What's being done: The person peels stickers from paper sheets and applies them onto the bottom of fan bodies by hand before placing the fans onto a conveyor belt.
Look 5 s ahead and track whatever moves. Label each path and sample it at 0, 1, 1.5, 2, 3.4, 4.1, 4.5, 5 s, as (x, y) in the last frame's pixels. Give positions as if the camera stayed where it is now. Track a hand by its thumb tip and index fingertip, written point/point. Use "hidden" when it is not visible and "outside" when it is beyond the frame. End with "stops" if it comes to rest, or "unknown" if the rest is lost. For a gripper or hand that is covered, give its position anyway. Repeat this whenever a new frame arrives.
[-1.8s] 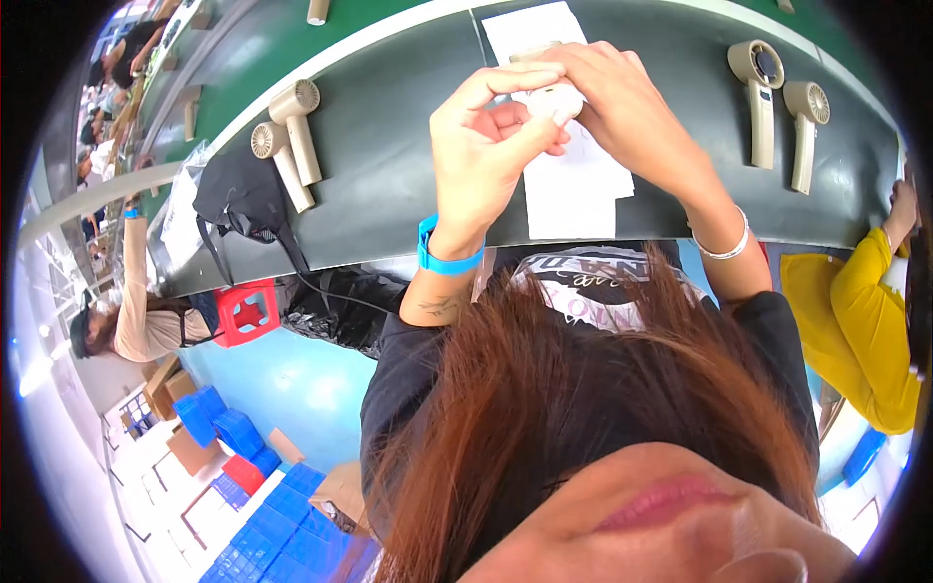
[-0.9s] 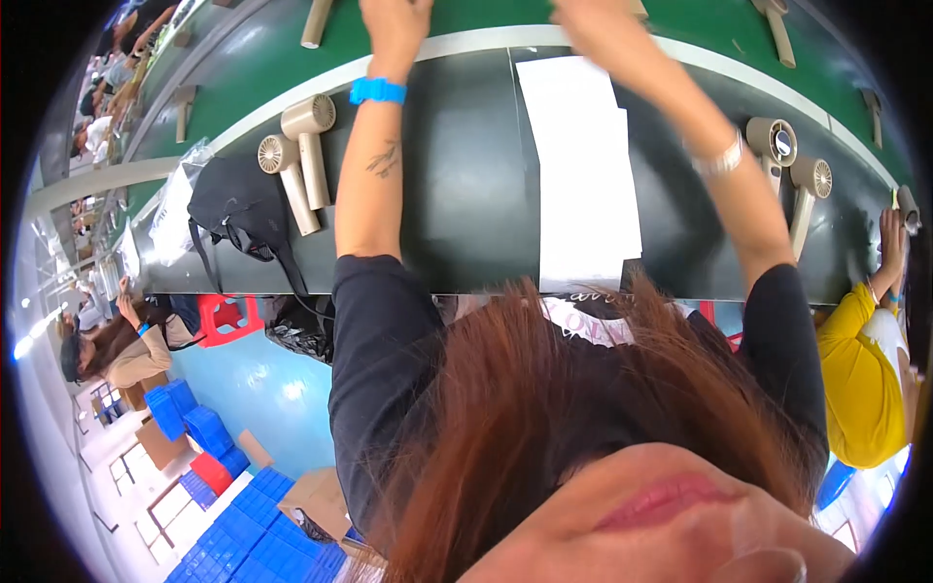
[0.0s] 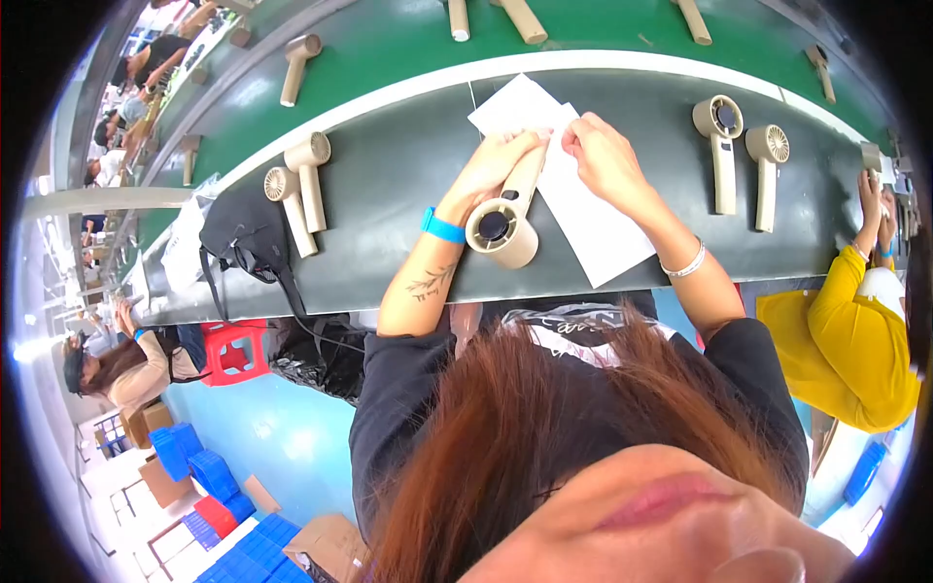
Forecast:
beige handheld fan: (512, 208) (558, 158) (566, 162) (568, 163) (571, 162) (555, 158) (458, 45) hidden
beige handheld fan: hidden hidden hidden hidden hidden (352, 51) (352, 51) (408, 72)
white sticker sheets: (571, 187) (595, 223) stops
left hand: (540, 133)/(554, 138) (578, 166)/(561, 131) (586, 204)/(579, 159) (587, 206)/(586, 161) (588, 193)/(591, 166) (557, 179)/(554, 148) (429, 45)/(424, 45) (329, 49)/(312, 49)
right hand: (575, 142)/(573, 141) (647, 141)/(648, 131) (615, 185)/(629, 142) (616, 189)/(636, 143) (616, 188)/(636, 142) (579, 167)/(554, 118) (480, 51)/(449, 39) (482, 34)/(471, 22)

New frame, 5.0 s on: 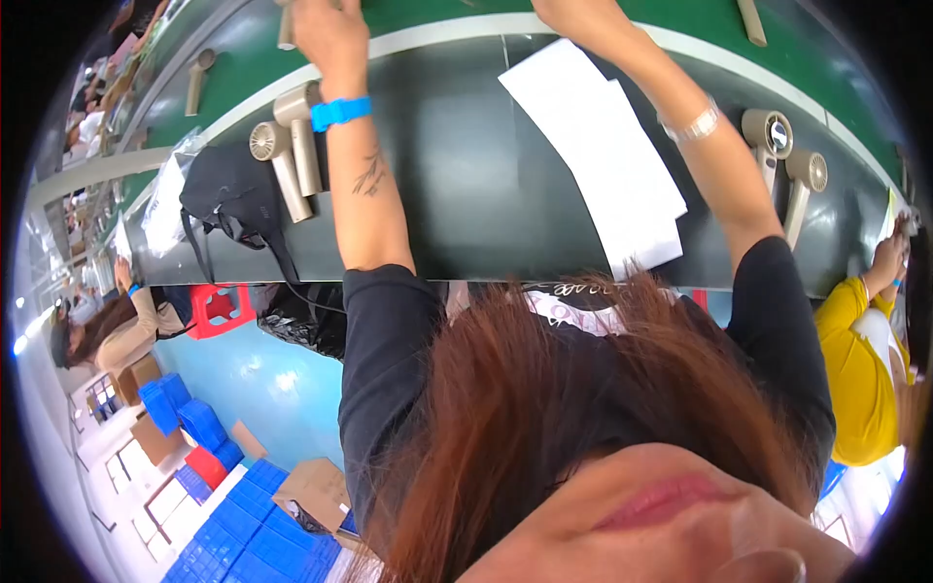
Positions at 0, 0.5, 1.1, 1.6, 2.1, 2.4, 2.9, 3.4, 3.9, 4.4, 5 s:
beige handheld fan: (422, 25) (540, 103) (551, 100) (584, 153) (598, 161) (603, 163) (606, 167) (613, 173) (595, 166) (580, 159) outside
left hand: outside (555, 77)/(526, 43) (565, 85)/(533, 42) (607, 195)/(599, 143) (613, 211)/(616, 161) (614, 211)/(620, 165) (619, 218)/(622, 170) (624, 218)/(630, 181) (615, 208)/(622, 180) (588, 177)/(580, 149) outside
right hand: outside (583, 144)/(584, 138) (586, 143)/(588, 136) (661, 186)/(683, 138) (651, 199)/(682, 160) (654, 200)/(685, 164) (654, 205)/(686, 169) (659, 210)/(686, 165) (670, 209)/(688, 175) (582, 161)/(560, 128) outside

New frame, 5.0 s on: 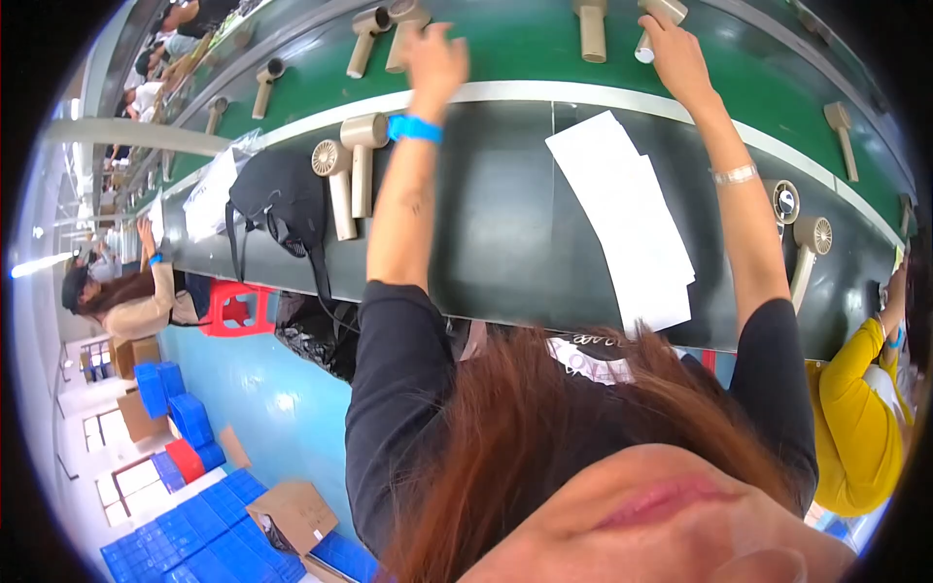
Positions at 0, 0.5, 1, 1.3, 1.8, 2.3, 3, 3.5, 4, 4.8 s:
beige handheld fan: (404, 35) (453, 63) (610, 170) (610, 166) (632, 205) (644, 209) (645, 212) (652, 216) (658, 214) (641, 24)
left hand: (467, 45)/(454, 29) (441, 10)/(413, 0) (620, 150)/(602, 119) (614, 159)/(595, 119) (641, 237)/(643, 192) (646, 256)/(661, 212) (649, 258)/(666, 218) (655, 262)/(668, 225) (665, 255)/(675, 229) (464, 21)/(456, 10)
right hand: (661, 46)/(648, 25) (635, 135)/(628, 120) (622, 223)/(625, 215) (624, 221)/(628, 217) (691, 233)/(714, 200) (679, 243)/(710, 212) (681, 248)/(711, 218) (682, 251)/(713, 218) (694, 253)/(723, 214) (653, 56)/(623, 26)

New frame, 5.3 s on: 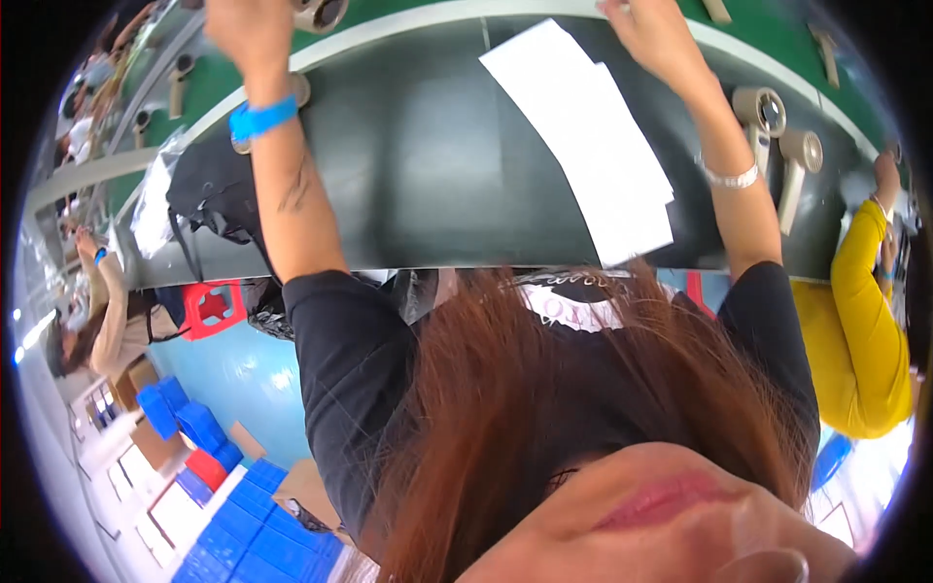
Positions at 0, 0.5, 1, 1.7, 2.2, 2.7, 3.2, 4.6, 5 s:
beige handheld fan: (309, 12) (575, 83) (567, 76) (607, 129) stops
left hand: outside (592, 59)/(571, 16) (587, 71)/(554, 22) (622, 192)/(634, 136) (628, 192)/(644, 143) (631, 196)/(644, 150) (626, 194)/(642, 150) (629, 194)/(641, 138) (629, 191)/(643, 139)
right hand: (610, 8)/outside (607, 136)/(608, 128) (624, 139)/(621, 134) (670, 181)/(701, 135) (671, 183)/(700, 143) (676, 184)/(700, 141) (676, 182)/(700, 133) stops

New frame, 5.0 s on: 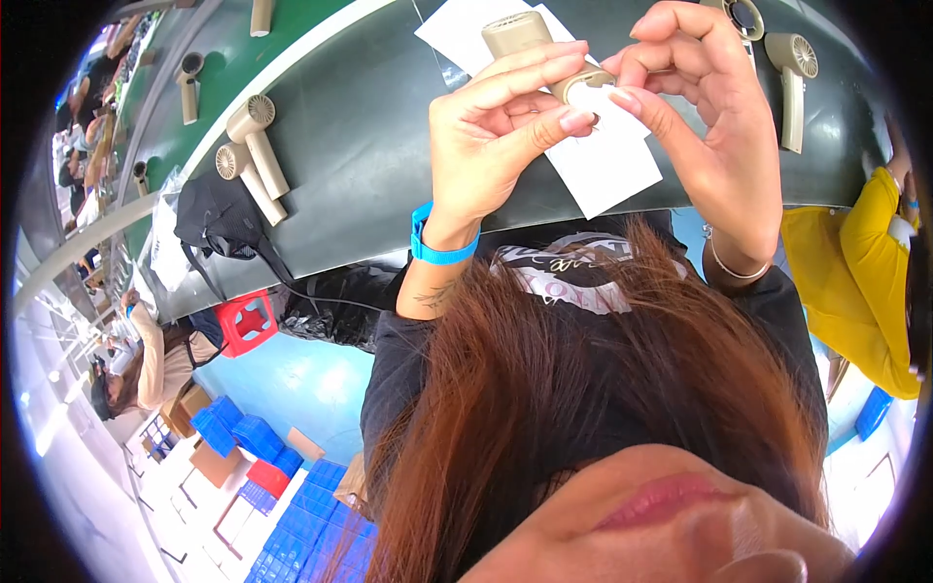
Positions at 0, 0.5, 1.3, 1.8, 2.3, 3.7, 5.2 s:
right hand: (615, 91)/(638, 28) (621, 93)/(644, 30) (631, 98)/(657, 37) (631, 101)/(650, 42) (632, 103)/(653, 40) (595, 76)/(586, 32) (611, 85)/(638, 21)

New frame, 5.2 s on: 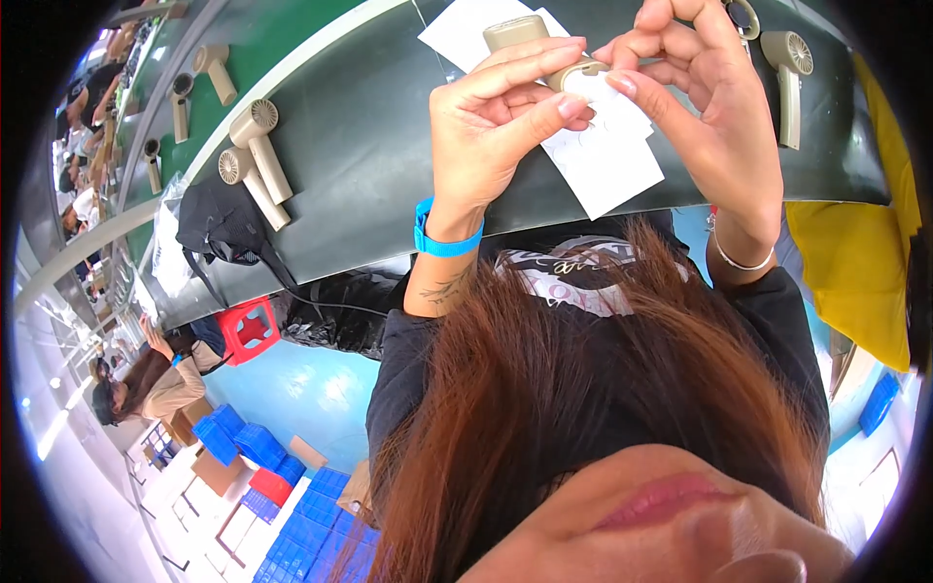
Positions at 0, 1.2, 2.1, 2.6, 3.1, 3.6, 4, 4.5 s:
beige handheld fan: (545, 55) (544, 50) outside outside outside hidden hidden hidden
beige handheld fan: (216, 70) (216, 70) (216, 70) (179, 111) (126, 143) (441, 184) (502, 145) (510, 140)
beige handheld fan: hidden hidden (213, 7) (213, 7) (291, 101) (310, 121) stops
left hand: (573, 106)/(571, 52) (576, 89)/(572, 50) (235, 9)/(260, 4) (207, 117)/(202, 104) (92, 183)/(97, 172) (458, 74)/(476, 80) (555, 44)/(559, 69) (562, 49)/(568, 62)
right hand: (615, 79)/(639, 17) (637, 60)/outside outside outside (330, 171)/(325, 131) (613, 99)/(622, 57) (595, 88)/(594, 76) (602, 94)/(601, 86)

